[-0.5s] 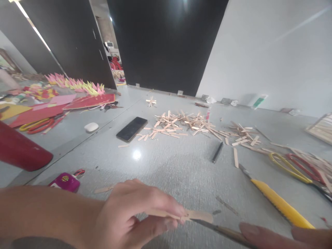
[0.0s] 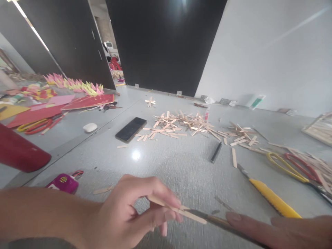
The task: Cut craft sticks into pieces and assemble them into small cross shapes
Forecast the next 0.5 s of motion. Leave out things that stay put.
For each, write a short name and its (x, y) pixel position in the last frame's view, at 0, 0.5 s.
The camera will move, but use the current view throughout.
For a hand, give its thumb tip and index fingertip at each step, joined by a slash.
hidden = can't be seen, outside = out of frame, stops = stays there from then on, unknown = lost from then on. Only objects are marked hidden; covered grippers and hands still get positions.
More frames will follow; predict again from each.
left hand: (172, 212)/(180, 214) (179, 194)/(178, 209)

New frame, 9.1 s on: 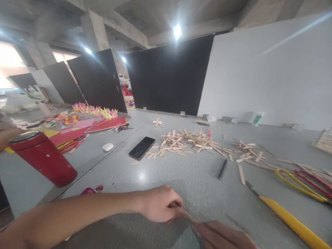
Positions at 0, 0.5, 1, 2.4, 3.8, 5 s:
slim yellow craft knife: hidden outside outside (233, 242) outside (231, 242)
left hand: (183, 216)/(175, 222) (178, 211)/(173, 222) stops

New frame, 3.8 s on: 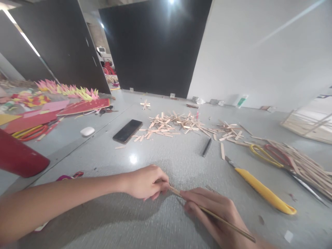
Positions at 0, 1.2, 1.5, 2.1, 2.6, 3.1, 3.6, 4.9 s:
wooden craft stick: (172, 189) (171, 188) (171, 188) (172, 189) (173, 189) (172, 171) (175, 173) (173, 191)
slim yellow craft knife: (214, 215) (209, 208) (206, 212) (217, 222) (216, 216) (211, 207) (208, 207) (203, 205)
left hand: (164, 188)/(159, 196) (165, 186)/(157, 197) (166, 187)/(157, 198) (169, 188)/(161, 199) (170, 188)/(156, 199) (174, 175)/(171, 188) (178, 179)/(175, 199) (166, 192)/(162, 207)
right hand: (189, 205)/(175, 195) (184, 201)/(172, 199) (185, 201)/(170, 195) (196, 207)/(182, 202) (192, 203)/(179, 198) (203, 206)/(191, 184) (195, 200)/(185, 183) (189, 199)/(175, 195)

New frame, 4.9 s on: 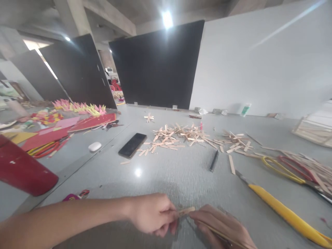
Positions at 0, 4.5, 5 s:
wooden craft stick: (182, 212) (173, 184) (180, 186)
left hand: (174, 214)/(170, 233) (168, 185)/(169, 188) (178, 184)/(181, 190)

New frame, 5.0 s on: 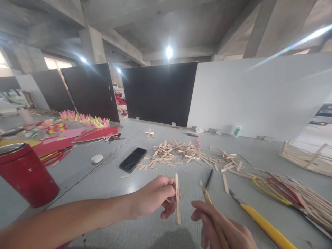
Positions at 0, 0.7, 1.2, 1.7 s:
wooden craft stick: (177, 199) (182, 209) stops
left hand: (175, 196)/(178, 202) (187, 215)/(183, 215) (184, 211)/(182, 215) (186, 206)/(183, 211)

